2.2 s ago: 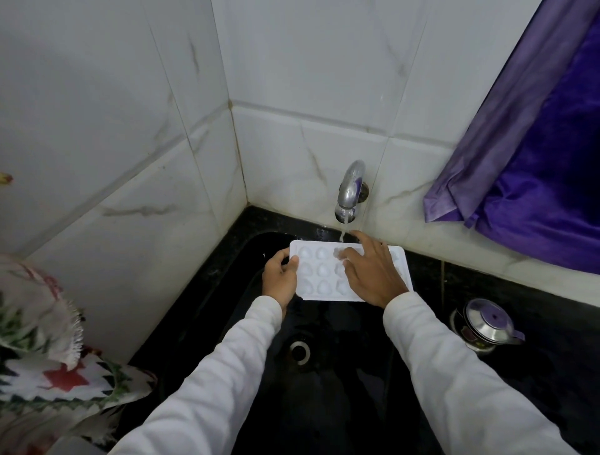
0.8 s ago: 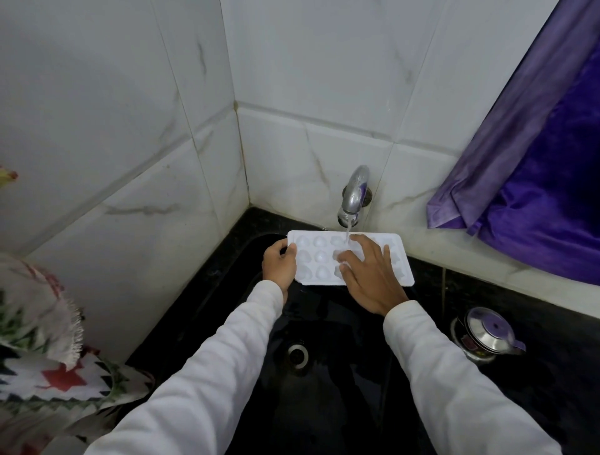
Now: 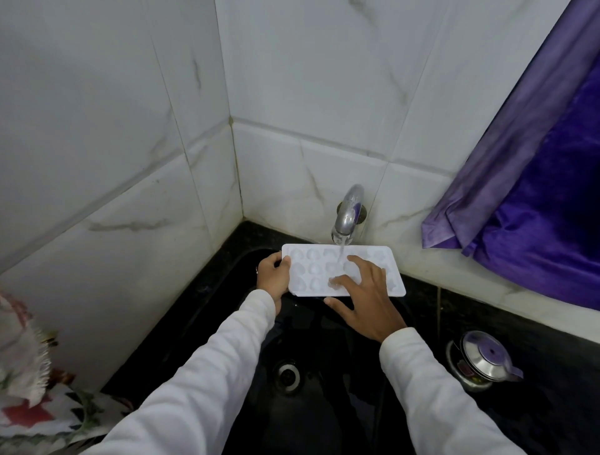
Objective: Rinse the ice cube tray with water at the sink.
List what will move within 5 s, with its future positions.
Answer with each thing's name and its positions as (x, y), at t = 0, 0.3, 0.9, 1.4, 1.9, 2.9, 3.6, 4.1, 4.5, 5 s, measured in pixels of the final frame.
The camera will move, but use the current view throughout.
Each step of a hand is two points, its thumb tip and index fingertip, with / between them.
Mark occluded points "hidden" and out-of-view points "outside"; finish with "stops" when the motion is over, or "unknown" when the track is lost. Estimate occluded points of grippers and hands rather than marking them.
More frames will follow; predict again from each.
white ice cube tray: (342, 270) (344, 272) (327, 297) (318, 314) (326, 311) (351, 310) (359, 298) (362, 298) (359, 281) (365, 280)
left hand: (287, 259)/(295, 256) (287, 259)/(295, 256) (270, 282)/(280, 281) (260, 307)/(265, 296) (263, 306)/(266, 295) (296, 297)/(298, 287) (303, 285)/(306, 279) (304, 284)/(307, 277) (302, 268)/(305, 262) (306, 266)/(311, 261)
right hand: (327, 301)/(332, 288) (329, 300)/(334, 290) (373, 297)/(386, 290) (367, 313)/(368, 307) (378, 323)/(383, 322) (406, 312)/(413, 298) (334, 288)/(327, 279) (336, 287)/(328, 278) (343, 283)/(340, 275) (327, 289)/(331, 282)

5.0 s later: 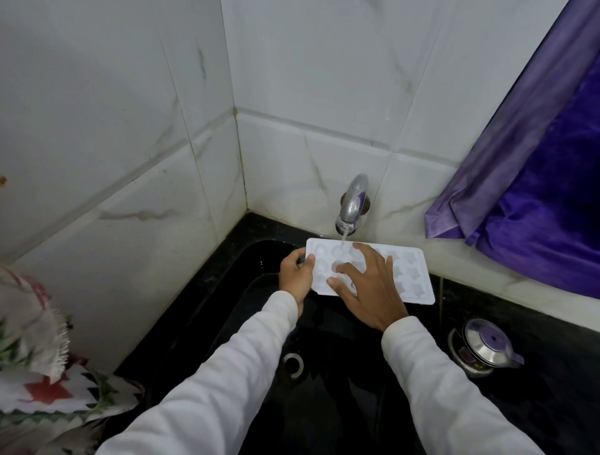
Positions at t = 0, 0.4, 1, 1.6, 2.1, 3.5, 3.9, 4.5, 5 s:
white ice cube tray: (368, 269) (366, 270) (360, 260) (358, 266) (352, 279) (347, 313) (341, 329) (377, 274) (383, 286)
left hand: (310, 256)/(315, 251) (309, 258)/(314, 252) (306, 250)/(310, 245) (303, 253)/(306, 248) (293, 267)/(299, 262) (279, 303)/(286, 300) (278, 321)/(284, 310) (325, 265)/(331, 258) (327, 275)/(335, 268)
right hand: (331, 278)/(335, 272) (327, 279)/(333, 270) (323, 287)/(333, 277) (321, 304)/(328, 284) (394, 288)/(414, 282) (392, 332)/(403, 334) (390, 343)/(400, 346) (430, 272)/(437, 262) (351, 277)/(343, 271)

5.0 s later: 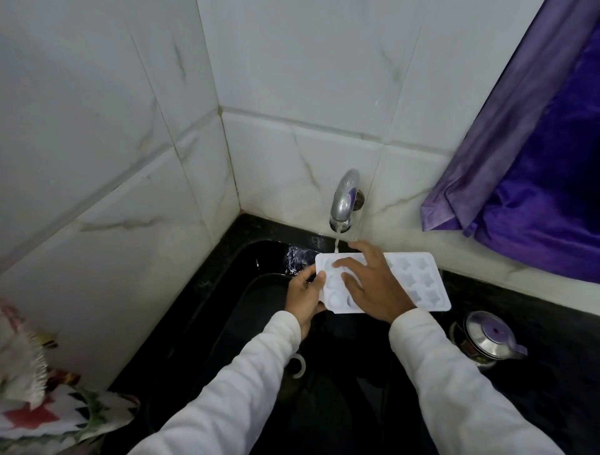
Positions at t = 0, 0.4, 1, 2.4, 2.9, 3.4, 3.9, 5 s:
white ice cube tray: (381, 282) (383, 289) (376, 275) (367, 262) (373, 260) (359, 282) (339, 320) (334, 312)
left hand: (323, 274)/(331, 267) (327, 279)/(333, 270) (320, 268)/(326, 260) (315, 256)/(319, 248) (320, 251)/(324, 244) (305, 272)/(314, 263) (282, 311)/(292, 303) (264, 314)/(269, 303)
right hand: (348, 275)/(339, 269) (349, 279)/(334, 276) (343, 275)/(338, 268) (343, 279)/(335, 277) (337, 280)/(332, 282) (398, 285)/(391, 280) (393, 324)/(388, 321) (393, 331)/(393, 328)

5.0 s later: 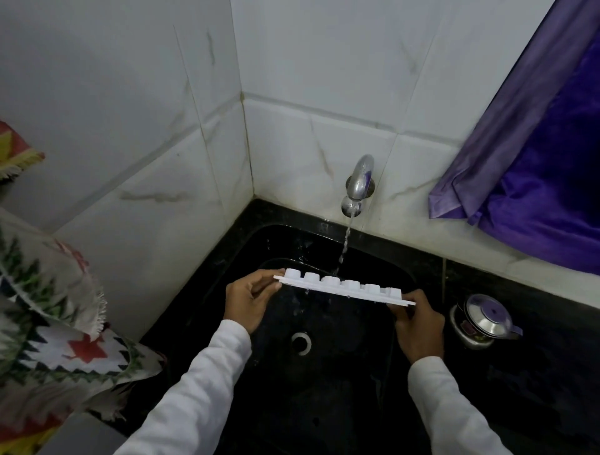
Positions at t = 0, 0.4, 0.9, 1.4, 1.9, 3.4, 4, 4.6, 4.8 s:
white ice cube tray: (344, 288) (344, 291) (334, 274) (321, 260) (317, 259) (357, 273) (369, 279) stops
left hand: (279, 287)/(284, 277) (276, 291)/(279, 284) (277, 275)/(278, 263) (269, 262)/(267, 249) (271, 274)/(269, 262) (303, 272)/(303, 254) (321, 271)/(322, 249) (322, 257)/(326, 243) (313, 260)/(319, 246)
right hand: (397, 309)/(398, 305) (405, 307)/(405, 303) (389, 278)/(390, 267) (376, 264)/(373, 252) (370, 250)/(366, 241) (410, 287)/(409, 276) (415, 302)/(414, 290) (415, 308)/(413, 299) (416, 302)/(414, 292)

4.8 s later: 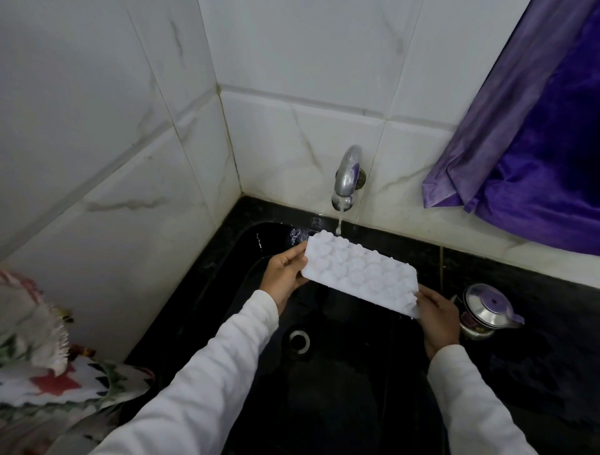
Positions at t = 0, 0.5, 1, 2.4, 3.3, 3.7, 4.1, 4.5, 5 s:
white ice cube tray: (362, 273) (345, 271) (324, 257) (303, 261) (329, 249) (343, 252) (354, 247) (353, 265) (361, 250)
left hand: (305, 259)/(311, 244) (285, 276)/(291, 258) (266, 278)/(268, 256) (252, 301)/(254, 281) (267, 263)/(264, 245) (282, 259)/(280, 239) (292, 252)/(291, 230) (290, 271)/(295, 251) (295, 256)/(300, 243)
right hand: (414, 295)/(412, 285) (403, 280)/(399, 268) (381, 259)/(373, 247) (352, 240)/(346, 234) (387, 253)/(382, 245) (400, 265)/(398, 255) (403, 269)/(409, 255) (402, 288)/(408, 277) (419, 270)/(422, 257)

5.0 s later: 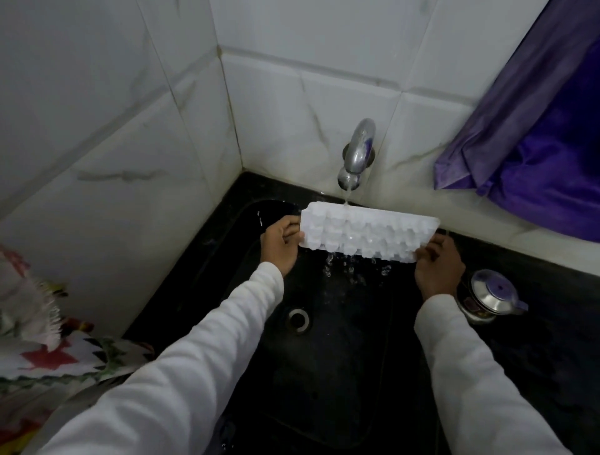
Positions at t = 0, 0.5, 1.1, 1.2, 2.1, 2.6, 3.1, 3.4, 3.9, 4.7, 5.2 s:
white ice cube tray: (367, 232) (361, 231) (315, 252) (307, 257) (314, 257) (320, 257) (339, 270) (337, 264) (344, 265) (332, 279) (332, 283)
left hand: (297, 236)/(303, 223) (292, 238)/(296, 227) (260, 254)/(264, 251) (254, 258)/(260, 252) (258, 258)/(264, 250) (264, 255)/(270, 246) (277, 253)/(285, 247) (272, 248)/(270, 233) (280, 259)/(280, 258) (267, 268)/(272, 263) (265, 272)/(271, 265)
right hand: (424, 254)/(429, 241) (421, 248)/(424, 236) (381, 203)/(379, 208) (367, 186)/(367, 192) (353, 174)/(347, 175) (388, 233)/(381, 242) (393, 276)/(381, 287) (398, 272)/(401, 256) (409, 285)/(410, 280) (399, 294)/(396, 290) (398, 300)/(400, 300)

